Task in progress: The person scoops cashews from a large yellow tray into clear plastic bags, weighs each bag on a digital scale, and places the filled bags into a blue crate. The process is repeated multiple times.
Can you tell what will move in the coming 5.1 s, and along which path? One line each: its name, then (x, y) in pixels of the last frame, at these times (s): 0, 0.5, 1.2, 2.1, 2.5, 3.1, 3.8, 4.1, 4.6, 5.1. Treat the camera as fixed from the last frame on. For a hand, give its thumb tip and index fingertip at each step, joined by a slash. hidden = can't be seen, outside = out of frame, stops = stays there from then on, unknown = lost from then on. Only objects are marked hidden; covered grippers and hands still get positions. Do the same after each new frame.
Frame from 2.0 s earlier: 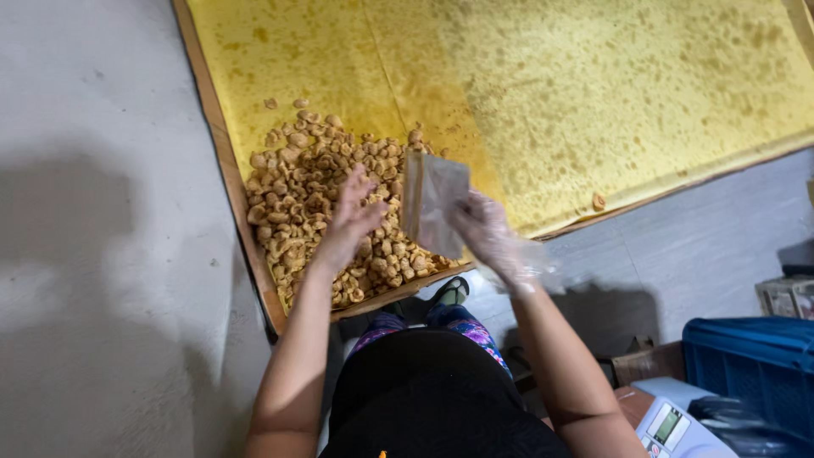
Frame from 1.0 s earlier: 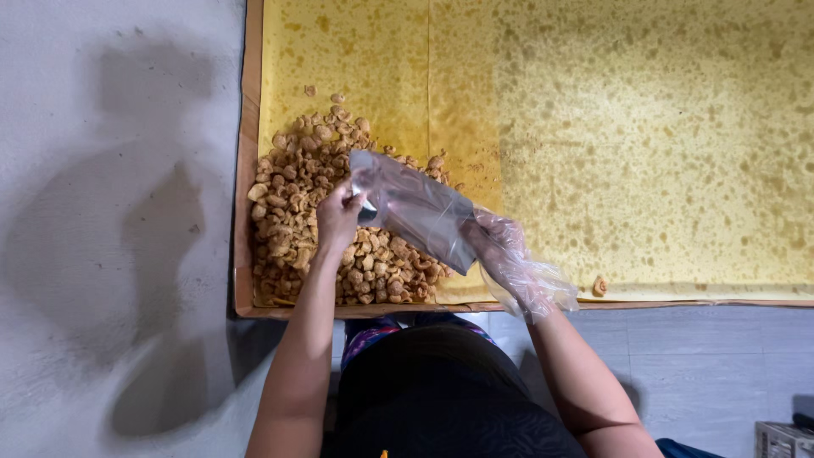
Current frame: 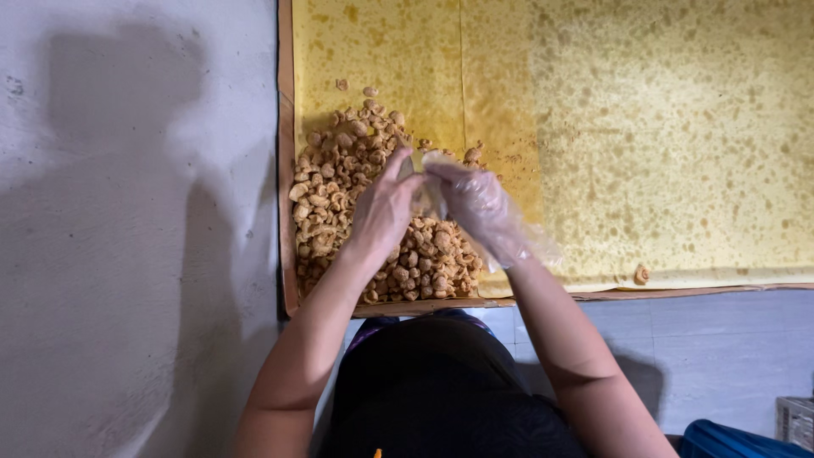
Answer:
clear and silver plastic pouch: (426, 184) (306, 218) (297, 223) (415, 192) (418, 192) (355, 216) (359, 221) (392, 210) (453, 190) (458, 189)
left hand: (409, 188)/(421, 182) (283, 240)/(289, 194) (279, 242)/(286, 197) (426, 216)/(402, 173) (423, 209)/(405, 166) (349, 233)/(336, 196) (351, 245)/(339, 200) (390, 232)/(384, 185) (460, 218)/(442, 167) (447, 201)/(448, 162)
right hand: (427, 181)/(432, 157) (379, 252)/(368, 207) (368, 229)/(359, 211) (444, 178)/(443, 142) (486, 158)/(483, 139) (412, 224)/(442, 205) (403, 234)/(411, 227) (478, 176)/(469, 177) (509, 164)/(496, 167) (532, 139)/(524, 141)

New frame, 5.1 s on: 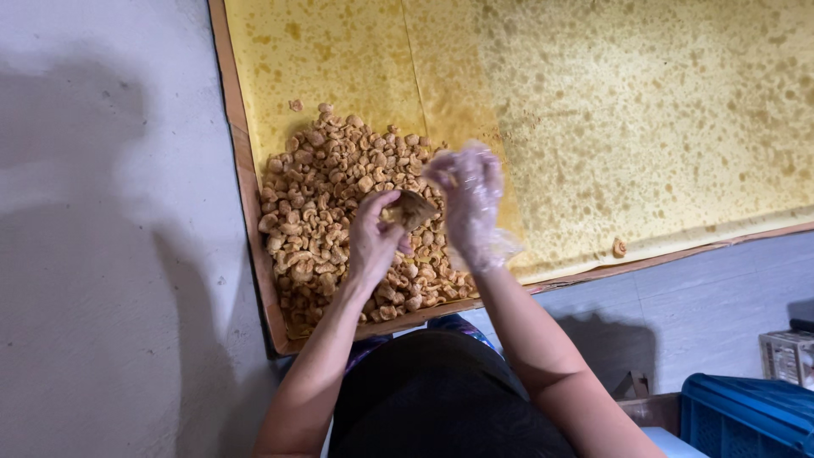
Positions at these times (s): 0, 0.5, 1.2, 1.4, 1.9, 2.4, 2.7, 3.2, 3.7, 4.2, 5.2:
clear and silver plastic pouch: (410, 211) (363, 246) (341, 239) (341, 242) (406, 227) (402, 226) (395, 240) (360, 249) (357, 250) (387, 236) (340, 265)
left hand: (401, 225)/(396, 187) (350, 266)/(354, 224) (324, 264)/(321, 223) (331, 270)/(321, 219) (415, 242)/(388, 200) (402, 231)/(399, 202) (393, 242)/(388, 209) (349, 259)/(346, 221) (342, 271)/(342, 232) (382, 256)/(377, 215) (324, 289)/(321, 250)
right hand: (465, 160)/(460, 161) (489, 198)/(519, 197) (374, 239)/(381, 216) (380, 239)/(380, 226) (439, 199)/(417, 188) (409, 234)/(399, 196) (426, 193)/(404, 180) (506, 230)/(511, 231) (421, 246)/(430, 240) (452, 184)/(417, 187) (414, 220)/(419, 219)

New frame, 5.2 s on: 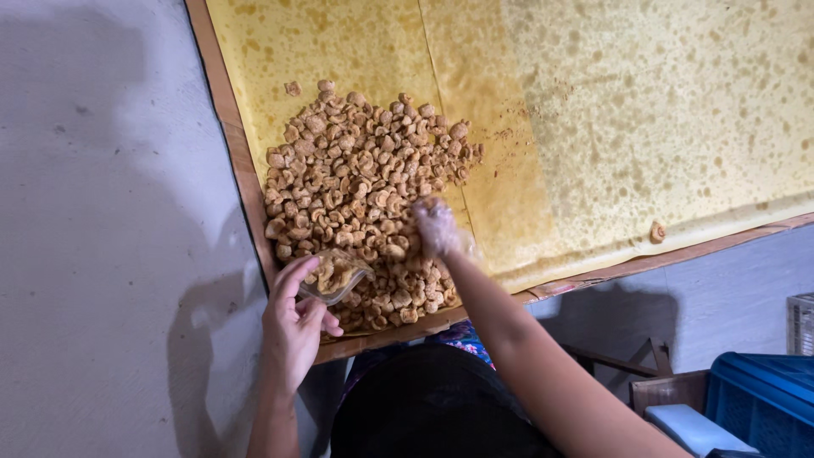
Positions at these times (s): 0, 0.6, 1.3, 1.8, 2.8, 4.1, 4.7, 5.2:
clear and silver plastic pouch: (334, 275) (390, 230) (373, 214) (361, 225) (733, 455) outside outside outside
left hand: (316, 301)/(313, 259) (380, 257)/(373, 214) (365, 245)/(358, 204) (346, 245)/(348, 200) (703, 422)/(738, 430) outside outside (592, 296)/(575, 276)
right hand: (415, 209)/(420, 207) (429, 216)/(415, 197) (483, 231)/(482, 226) (481, 237)/(483, 231) (664, 429)/(671, 422) outside outside outside

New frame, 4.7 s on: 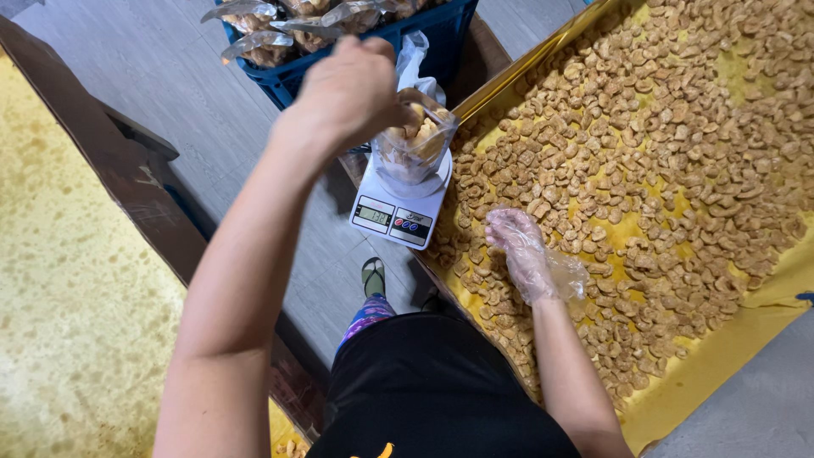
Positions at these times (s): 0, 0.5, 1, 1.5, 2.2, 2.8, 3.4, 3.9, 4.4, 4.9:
clear and silver plastic pouch: (413, 142) (406, 158) (406, 158) (434, 126) (417, 289) (416, 277) (418, 280) (403, 291) outside outside
left hand: (411, 125)/(367, 99) (203, 397)/(192, 422) (410, 187)/(405, 143) (413, 71)/(393, 78) (431, 216)/(405, 210) (435, 198)/(427, 186) (381, 209)/(361, 199) (384, 227)/(401, 218) outside (367, 1)/outside
right hand: (494, 221)/(495, 213) (477, 222)/(480, 215) (472, 243)/(474, 232) (473, 199)/(451, 186) (436, 210)/(424, 195) (446, 195)/(436, 199) (449, 206)/(443, 209) (446, 212)/(437, 217) (488, 193)/(475, 186) (504, 203)/(488, 209)

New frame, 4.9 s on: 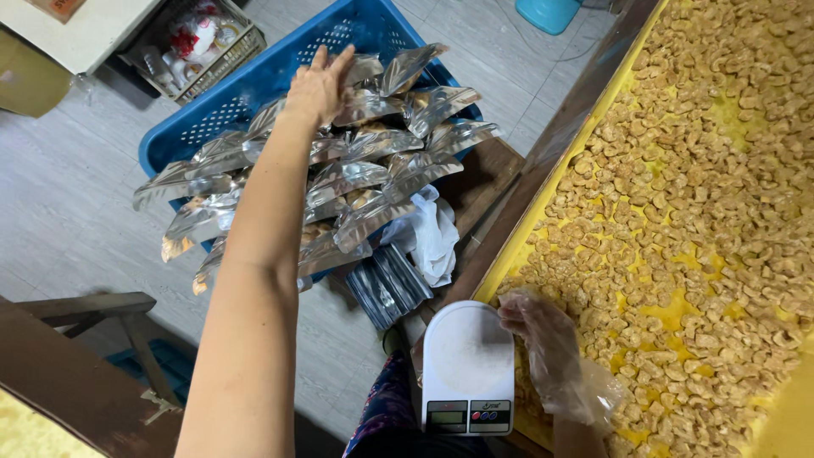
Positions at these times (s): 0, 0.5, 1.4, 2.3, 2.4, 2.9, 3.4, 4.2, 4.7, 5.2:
clear and silver plastic pouch: (354, 74) (340, 83) hidden hidden hidden hidden hidden hidden hidden hidden
clear and silver plastic pouch: hidden hidden (350, 348) outside outside outside outside outside outside outside
left hand: (348, 93)/(351, 46) (368, 297)/(340, 269) (336, 346)/(336, 337) outside outside outside outside outside outside outside
right hand: (530, 302)/(512, 305) (507, 293)/(492, 288) (421, 327)/(410, 318) outside outside outside outside outside outside outside

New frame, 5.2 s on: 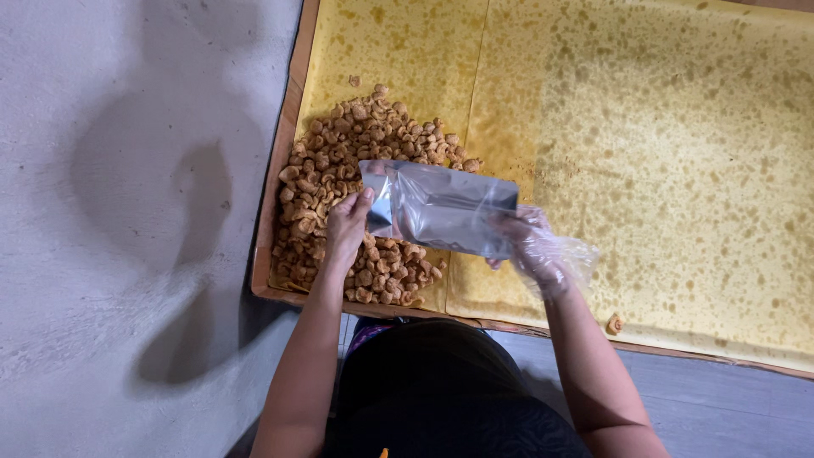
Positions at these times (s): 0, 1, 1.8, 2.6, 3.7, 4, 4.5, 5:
clear and silver plastic pouch: (439, 209) (327, 178) (312, 184) (393, 174) (351, 190) (329, 196) (314, 199) (330, 196)
handful of cashews: hidden hidden hidden hidden hidden hidden (364, 190) (392, 161)
left hand: (363, 197)/(373, 202) (300, 189)/(317, 154) (283, 194)/(300, 161) (390, 198)/(381, 159) (342, 203)/(336, 166) (316, 227)/(312, 194) (299, 220)/(298, 189) (328, 219)/(319, 173)
right hand: (495, 222)/(489, 223) (428, 135)/(448, 115) (365, 201)/(364, 176) (420, 136)/(409, 119) (401, 86)/(409, 86) (351, 92)/(362, 81) (349, 217)/(349, 179) (404, 142)/(389, 135)

